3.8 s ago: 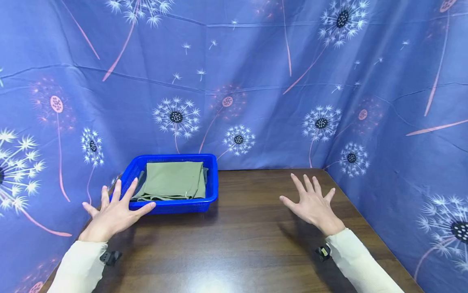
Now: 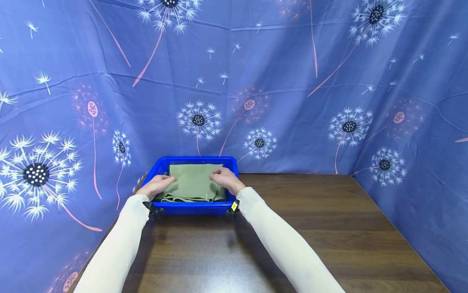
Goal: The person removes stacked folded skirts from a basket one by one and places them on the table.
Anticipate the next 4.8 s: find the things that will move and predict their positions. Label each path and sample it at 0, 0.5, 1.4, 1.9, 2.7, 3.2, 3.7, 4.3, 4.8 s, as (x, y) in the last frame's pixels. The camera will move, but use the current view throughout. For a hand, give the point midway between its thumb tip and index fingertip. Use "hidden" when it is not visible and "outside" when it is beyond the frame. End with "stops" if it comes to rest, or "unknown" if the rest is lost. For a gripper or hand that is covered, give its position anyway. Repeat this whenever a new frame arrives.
folded light green skirt: (195, 181) (194, 181) (194, 181) (195, 182) (194, 178) (199, 167) (219, 163) (245, 166) (262, 174)
left hand: (178, 180) (177, 180) (179, 183) (177, 183) (178, 174) (181, 160) (199, 154) (225, 156) (243, 164)
right hand: (214, 176) (213, 179) (213, 180) (220, 177) (220, 174) (227, 159) (246, 153) (273, 157) (290, 165)

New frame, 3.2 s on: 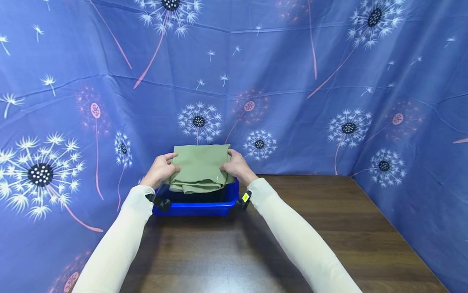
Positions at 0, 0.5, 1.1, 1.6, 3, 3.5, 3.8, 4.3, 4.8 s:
folded light green skirt: (200, 168) (220, 164) (245, 166) (262, 175) (288, 204) (290, 203) (291, 201) stops
left hand: (182, 160) (200, 155) (225, 157) (243, 165) (272, 195) (272, 196) (273, 196) (273, 196) (267, 178)
right hand: (227, 160) (246, 154) (272, 158) (289, 165) (316, 199) (318, 199) (319, 198) (318, 191) (299, 173)

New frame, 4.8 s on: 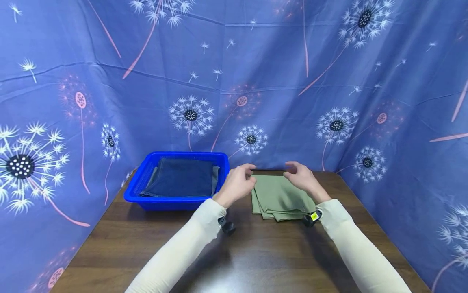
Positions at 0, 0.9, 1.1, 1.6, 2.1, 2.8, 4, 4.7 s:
left hand: (259, 173) (181, 159) (176, 161) (170, 168) (165, 173) (164, 175) (168, 184) (168, 184)
right hand: (290, 168) (242, 163) (233, 165) (217, 167) (209, 170) (206, 175) (203, 178) (203, 178)

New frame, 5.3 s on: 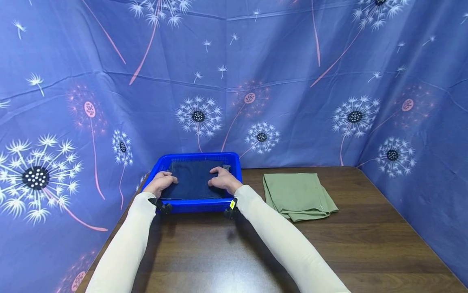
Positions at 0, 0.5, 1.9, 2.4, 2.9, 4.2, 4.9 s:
folded dark blue denim skirt: (194, 180) (194, 179) (202, 168) (220, 159) (241, 166) (292, 235) (303, 252)
left hand: (177, 180) (176, 179) (183, 152) (200, 143) (219, 149) (267, 216) (277, 237)
right hand: (212, 179) (210, 180) (230, 153) (249, 146) (269, 153) (322, 222) (334, 241)

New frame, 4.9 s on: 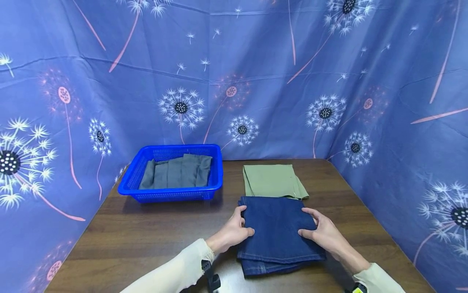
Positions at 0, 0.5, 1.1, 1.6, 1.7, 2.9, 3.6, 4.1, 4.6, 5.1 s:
left hand: (255, 221) (255, 224) (230, 197) (192, 170) (183, 165) (165, 162) (162, 167) (163, 169) (167, 173) (167, 175)
right hand: (305, 222) (304, 226) (308, 194) (278, 173) (265, 167) (202, 160) (198, 167) (196, 171) (194, 175) (194, 175)

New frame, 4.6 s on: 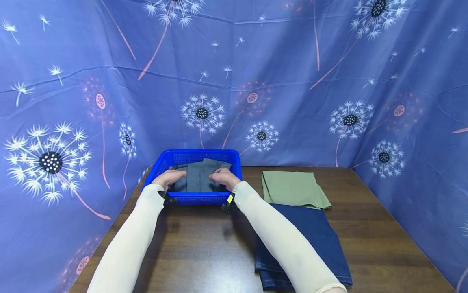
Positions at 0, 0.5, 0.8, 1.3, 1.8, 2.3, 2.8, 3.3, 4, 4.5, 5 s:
folded gray pleated skirt: (198, 177) (198, 176) (198, 177) (199, 176) (199, 176) (197, 176) (196, 173) (197, 166) (206, 172) (210, 203) (208, 229)
left hand: (187, 176) (187, 178) (185, 182) (184, 184) (185, 184) (187, 180) (188, 171) (190, 163) (195, 166) (198, 203) (196, 229)
right hand: (213, 179) (214, 178) (213, 180) (214, 182) (214, 182) (214, 179) (215, 174) (217, 166) (229, 172) (236, 205) (233, 230)

